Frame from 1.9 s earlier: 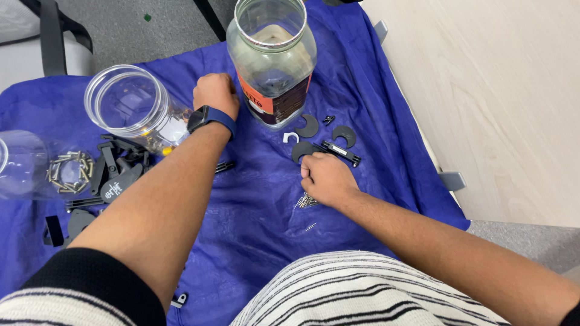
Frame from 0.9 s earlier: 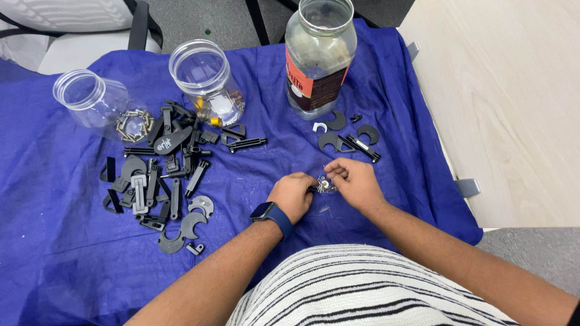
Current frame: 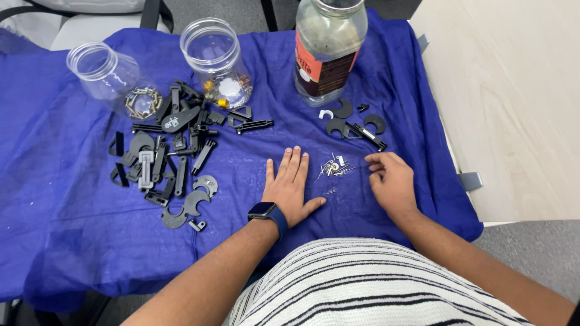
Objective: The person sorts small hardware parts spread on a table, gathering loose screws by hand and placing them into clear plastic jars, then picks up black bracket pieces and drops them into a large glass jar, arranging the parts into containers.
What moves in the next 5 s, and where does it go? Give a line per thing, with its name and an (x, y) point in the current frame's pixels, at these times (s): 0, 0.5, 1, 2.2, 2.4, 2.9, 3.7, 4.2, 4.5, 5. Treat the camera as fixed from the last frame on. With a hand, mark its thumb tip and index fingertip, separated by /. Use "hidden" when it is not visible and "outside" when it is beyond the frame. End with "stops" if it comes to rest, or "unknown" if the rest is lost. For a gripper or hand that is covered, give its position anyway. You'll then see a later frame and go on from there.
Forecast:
bunch of small metal screws: (334, 167) (334, 167) (334, 167) hidden hidden hidden (341, 176) (303, 146) (299, 154) (294, 165)
left hand: (323, 201)/(304, 154) (318, 224)/(297, 165) (312, 237)/(292, 167) (310, 226)/(314, 156) (308, 227)/(318, 156) (305, 225)/(321, 161) (308, 216)/(318, 158) (299, 125)/(322, 131) (306, 137)/(321, 137) (289, 141)/(317, 149)
right hand: (375, 173)/(368, 159) (325, 207)/(311, 184) (316, 228)/(315, 180) (334, 189)/(323, 176) (341, 186)/(326, 177) (333, 176)/(325, 170) (340, 175)/(336, 170) (308, 146)/(300, 139) (306, 155)/(296, 150) (349, 133)/(344, 125)

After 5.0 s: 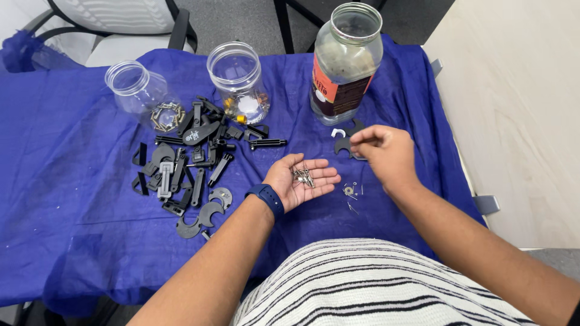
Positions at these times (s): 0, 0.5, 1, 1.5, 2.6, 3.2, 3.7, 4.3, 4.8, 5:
bunch of small metal screws: (304, 177) (298, 195) (307, 196) (302, 194) (314, 175) (295, 194) (292, 197) (287, 203) (280, 201) (281, 198)
left hand: (300, 154)/(326, 163) (295, 171)/(320, 182) (314, 175)/(323, 185) (308, 177)/(318, 185) (313, 158)/(328, 162) (294, 178)/(311, 185) (292, 181)/(306, 188) (287, 187)/(300, 194) (280, 182)/(291, 191) (282, 178)/(293, 187)
right hand: (357, 148)/(353, 140) (361, 182)/(353, 179) (340, 209)/(339, 197) (349, 211)/(341, 207) (329, 168)/(322, 161) (345, 211)/(333, 202) (353, 216)/(349, 212) (359, 216)/(351, 213) (355, 209)/(352, 206) (354, 205)/(350, 199)

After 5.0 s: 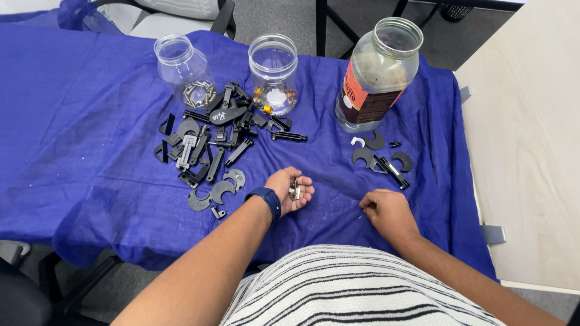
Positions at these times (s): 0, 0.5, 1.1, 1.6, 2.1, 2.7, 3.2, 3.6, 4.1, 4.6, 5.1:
bunch of small metal screws: (295, 190) (291, 187) (303, 190) (312, 192) (334, 189) (325, 192) (326, 199) (332, 193) (323, 193) (320, 193) (318, 195)
left hand: (299, 171)/(308, 181) (295, 169)/(304, 179) (309, 171)/(317, 182) (319, 175)/(325, 185) (337, 167)/(352, 180) (331, 172)/(340, 188) (331, 176)/(347, 193) (346, 174)/(350, 188) (337, 175)/(342, 188) (334, 176)/(339, 189) (330, 178)/(336, 191)
right hand: (364, 209)/(362, 203) (367, 208)/(361, 201) (368, 213)/(361, 207) (376, 202)/(374, 194) (349, 167)/(338, 164) (370, 190)/(368, 183) (364, 206)/(356, 194) (370, 207)/(361, 194) (373, 200)/(362, 181) (377, 200)/(373, 180) (375, 196)/(374, 192)

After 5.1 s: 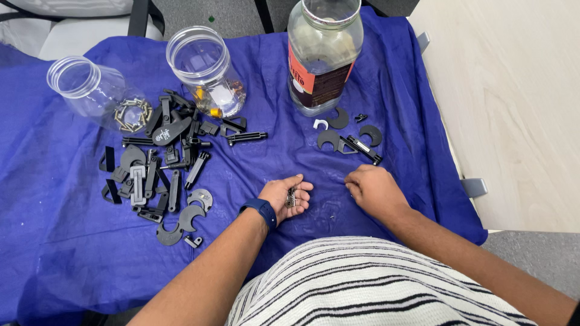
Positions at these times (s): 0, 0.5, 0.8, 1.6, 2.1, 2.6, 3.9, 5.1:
bunch of small metal screws: (291, 197) (281, 199) (277, 212) (265, 223) (265, 214) (265, 209) (273, 197) (290, 172)
left hand: (299, 177)/(308, 188) (289, 177)/(299, 188) (284, 189)/(294, 200) (273, 200)/(283, 211) (273, 191)/(283, 202) (273, 186)/(283, 196) (281, 176)/(290, 186) (278, 145)/(310, 155)
right hand: (348, 185)/(347, 181) (359, 192)/(353, 185) (353, 207)/(349, 204) (356, 203)/(352, 201) (357, 176)/(356, 181) (351, 213)/(359, 207) (331, 213)/(338, 207) (319, 153)/(312, 153)

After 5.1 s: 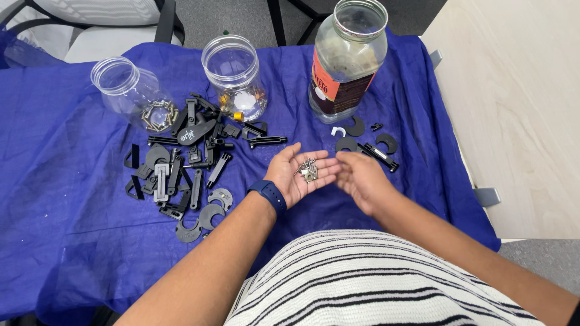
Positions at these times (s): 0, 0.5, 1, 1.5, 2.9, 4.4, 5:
bunch of small metal screws: (308, 170) hidden hidden hidden (368, 184) (257, 55) hidden
left hand: (299, 144)/(328, 155) (346, 124)/(349, 114) (375, 132)/(372, 108) (357, 150)/(348, 159) (303, 210)/(291, 167) (266, 218)/(271, 197) (268, 218)/(272, 195)
right hand: (339, 153)/(330, 153) (339, 117)/(314, 123) (347, 101)/(319, 102) (322, 151)/(310, 163) (375, 164)/(357, 172) (271, 7)/(261, 52) (265, 10)/(243, 31)

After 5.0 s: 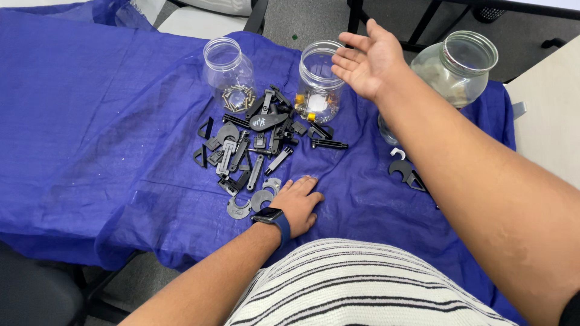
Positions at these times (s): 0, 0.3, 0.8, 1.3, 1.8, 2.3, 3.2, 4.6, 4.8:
bunch of black bracket pieces: (246, 165) (246, 165) (246, 165) (246, 165) (246, 165) (246, 153) (272, 154) (416, 143) (463, 99)
light gray bracket: (226, 158) (226, 158) (226, 158) (226, 158) (226, 158) (226, 158) (285, 171) (311, 156) (311, 156)
left hand: (312, 217)/(321, 196) (318, 223)/(326, 192) (329, 229)/(320, 180) (326, 222)/(321, 183) (295, 184)/(291, 156) (282, 178)/(275, 153) (285, 180)/(286, 159) (391, 151)/(376, 113) (358, 158)/(351, 141)
right hand: (372, 22)/(340, 36) (426, 122)/(410, 119) (394, 217)/(396, 199) (388, 231)/(405, 199) (388, 230)/(406, 200) (388, 229)/(406, 198) (387, 227)/(406, 197) (427, 122)/(408, 128) (484, 75)/(458, 80)

